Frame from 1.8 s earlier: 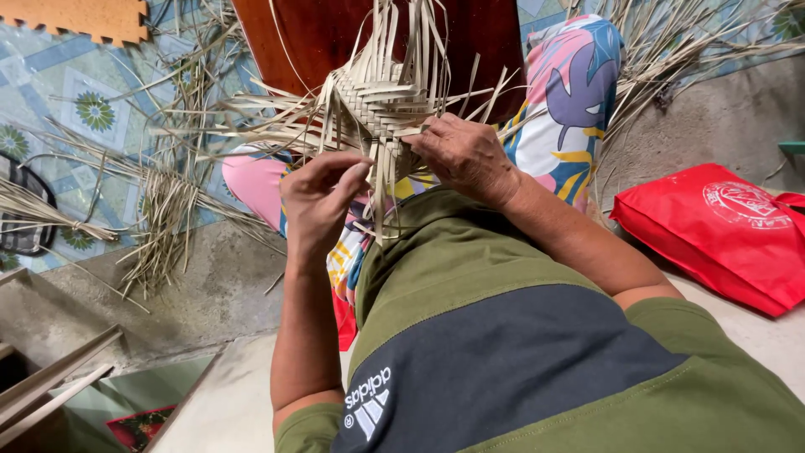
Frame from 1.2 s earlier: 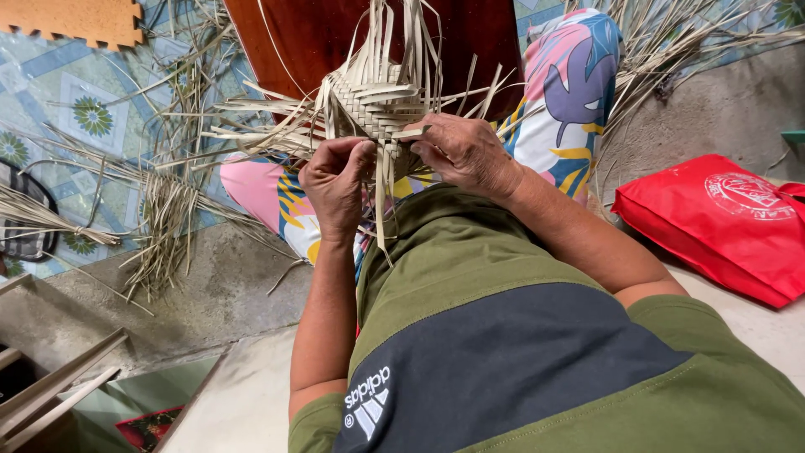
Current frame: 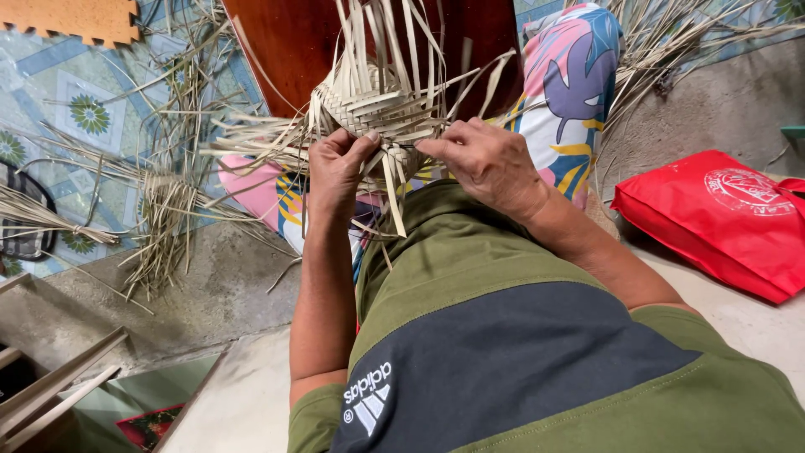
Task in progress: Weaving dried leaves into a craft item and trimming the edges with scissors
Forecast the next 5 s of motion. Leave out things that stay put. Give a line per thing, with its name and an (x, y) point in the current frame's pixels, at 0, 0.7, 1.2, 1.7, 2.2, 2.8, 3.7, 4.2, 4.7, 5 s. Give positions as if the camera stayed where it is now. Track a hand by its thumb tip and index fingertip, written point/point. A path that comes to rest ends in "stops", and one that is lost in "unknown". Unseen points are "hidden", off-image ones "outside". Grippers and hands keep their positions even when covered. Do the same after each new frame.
woven dried-leaf craft: (374, 111) (358, 111) (354, 104) (351, 102) (355, 88) (349, 87) (363, 85) stops
left hand: (379, 134)/(375, 146) (353, 130)/(349, 137) (365, 133)/(363, 143) (350, 133)/(348, 138) (340, 106)/(346, 114) (330, 113)/(343, 118) (359, 119)/(358, 130) (366, 122)/(364, 121) (363, 128)/(362, 118) (358, 130)/(365, 118)
right hand: (441, 147)/(418, 142) (494, 131)/(477, 123) (486, 129)/(469, 118) (471, 128)/(455, 120) (471, 127)/(455, 116) (406, 124)/(375, 112) (421, 128)/(398, 123) (418, 130)/(393, 116) (424, 129)/(397, 119) (416, 125)/(389, 118)

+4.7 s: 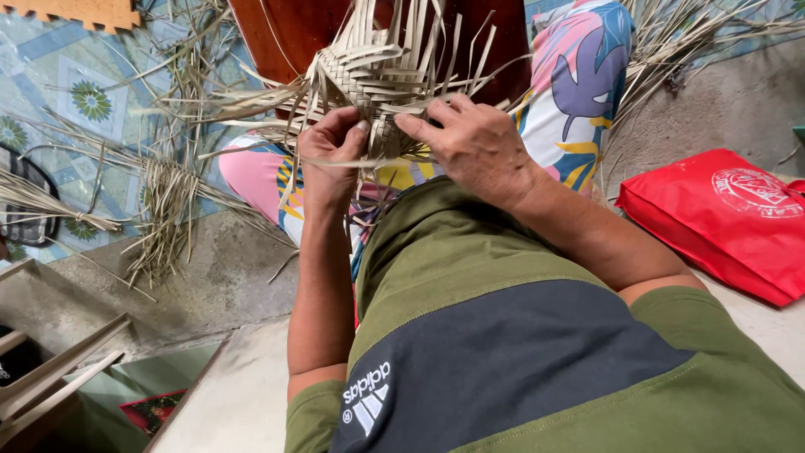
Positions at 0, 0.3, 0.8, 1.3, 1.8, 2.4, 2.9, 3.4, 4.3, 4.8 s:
left hand: (366, 125)/(365, 114) (361, 128)/(367, 115) (359, 125)/(365, 114) (380, 134)/(387, 135) (365, 141)/(371, 138) (360, 142)/(362, 138) (361, 125)/(352, 129) (366, 131)/(347, 122) (364, 130)/(358, 139) (372, 123)/(367, 141)
right hand: (428, 128)/(401, 117) (420, 124)/(392, 116) (412, 123)/(387, 107) (409, 123)/(388, 108) (403, 129)/(385, 119) (408, 131)/(388, 120) (408, 129)/(390, 120) (408, 128)/(387, 121) (415, 138)/(389, 128) (435, 138)/(406, 129)

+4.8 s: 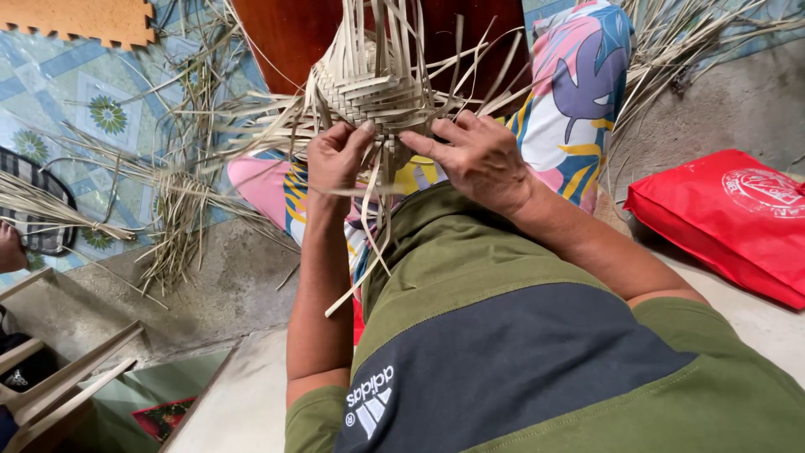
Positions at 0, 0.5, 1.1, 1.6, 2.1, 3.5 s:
woven dried-leaf craft: (369, 93) (355, 95) (360, 93) (351, 96) (359, 95) (324, 52)
left hand: (372, 128)/(367, 145) (339, 121)/(339, 131) (372, 121)/(369, 132) (340, 119)/(356, 145) (351, 119)/(362, 151) (317, 197)/(332, 196)
right hand: (433, 140)/(403, 133) (470, 122)/(438, 113) (462, 140)/(438, 124) (411, 131)/(387, 121) (406, 135)/(381, 130) (332, 62)/outside

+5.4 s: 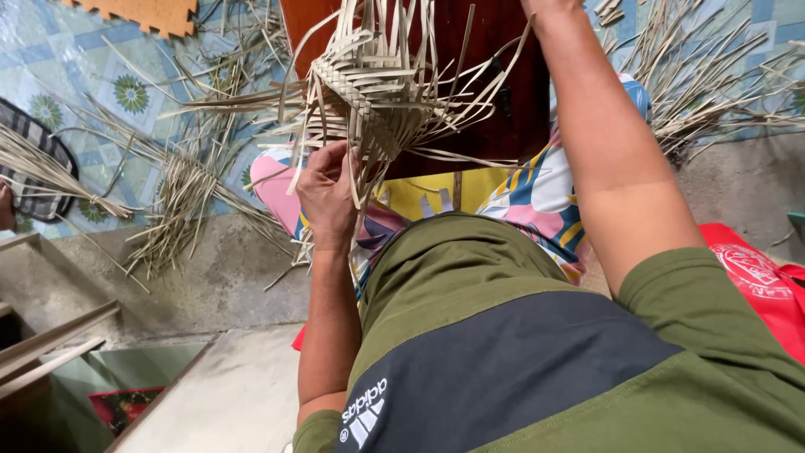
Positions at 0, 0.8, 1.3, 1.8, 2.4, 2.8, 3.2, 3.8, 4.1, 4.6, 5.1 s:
woven dried-leaf craft: (375, 91) (372, 95) (371, 111) (376, 113) (373, 113) (371, 117) (370, 115) (372, 117) (371, 118) (375, 118) (374, 108)
black-handled scissors: hidden hidden (470, 237) (386, 244) (368, 242) (368, 245) (365, 249) (368, 249) (375, 270) (467, 231) (452, 229)
left hand: (360, 149)/(354, 143) (354, 162)/(343, 155) (337, 220)/(340, 211) (346, 222)/(349, 222) (347, 223)/(345, 220) (347, 232)/(347, 228) (347, 233)/(348, 229) (347, 234)/(348, 231) (246, 198)/(245, 190) (361, 217)/(368, 218) (369, 182)/(353, 187)

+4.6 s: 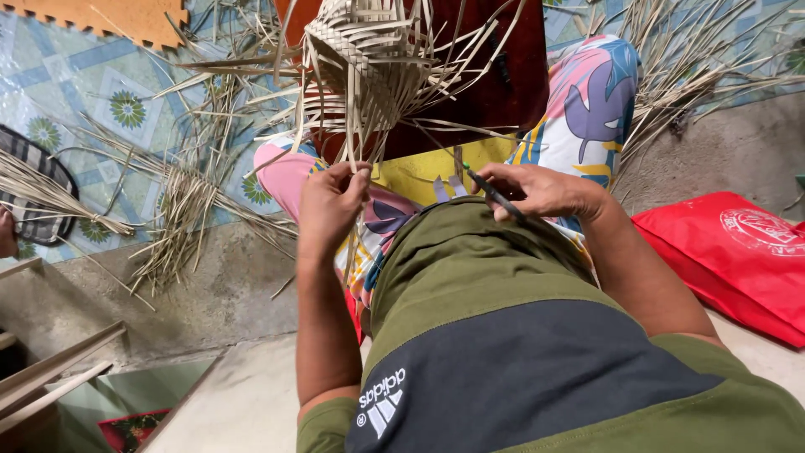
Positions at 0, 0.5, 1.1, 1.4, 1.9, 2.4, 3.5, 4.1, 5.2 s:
black-handled scissors: (472, 174) (456, 175) (447, 176) (436, 183) (410, 217) (446, 198) (392, 208) (372, 207) (369, 207)
left hand: (360, 167)/(368, 169) (366, 133)/(350, 141) (370, 124)/(365, 136) (350, 177)/(349, 172) (323, 163)/(366, 176) (362, 146)/(342, 142) (349, 192)/(352, 192) (354, 194)/(360, 199) (355, 195)/(359, 202)
right hand: (489, 219)/(472, 196) (472, 218)/(463, 194) (461, 218)/(455, 195) (452, 224)/(444, 201) (438, 258)/(424, 226) (475, 247)/(459, 210) (407, 245)/(395, 216) (382, 247)/(381, 227) (385, 249)/(382, 228)

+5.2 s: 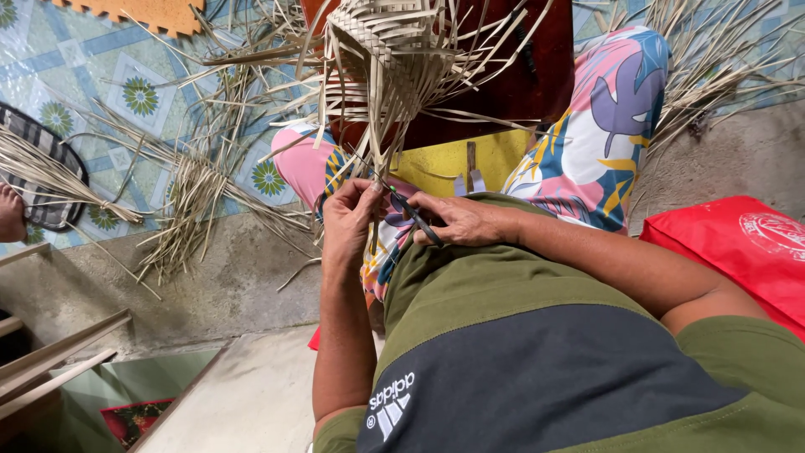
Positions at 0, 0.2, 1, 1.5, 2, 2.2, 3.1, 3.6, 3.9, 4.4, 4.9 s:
woven dried-leaf craft: (389, 45) (388, 46) (411, 39) (405, 29) (399, 29) (409, 35) (401, 56) (398, 58) (402, 58) (397, 65) (398, 66)
black-handled scissors: (395, 194) (394, 195) (524, 139) (524, 134) (454, 105) (424, 84) (465, 194) (443, 206) (415, 214) (400, 219) (401, 218)
left hand: (382, 181)/(384, 188) (377, 182)/(380, 188) (448, 171)/(447, 173) (394, 134)/(371, 100) (376, 87)/(370, 95) (392, 107)/(386, 117) (374, 173)/(373, 177) (369, 205)/(384, 204) (379, 201)/(390, 204) (371, 209)/(382, 213) (378, 210)/(388, 212)
right hand: (412, 237)/(406, 217) (413, 237)/(409, 219) (545, 194)/(518, 179) (546, 183)/(511, 169) (467, 159)/(454, 131) (430, 136)/(426, 111) (490, 233)/(473, 209) (472, 244)/(453, 222) (436, 253)/(430, 239) (421, 266)/(421, 246) (416, 265)/(415, 243)

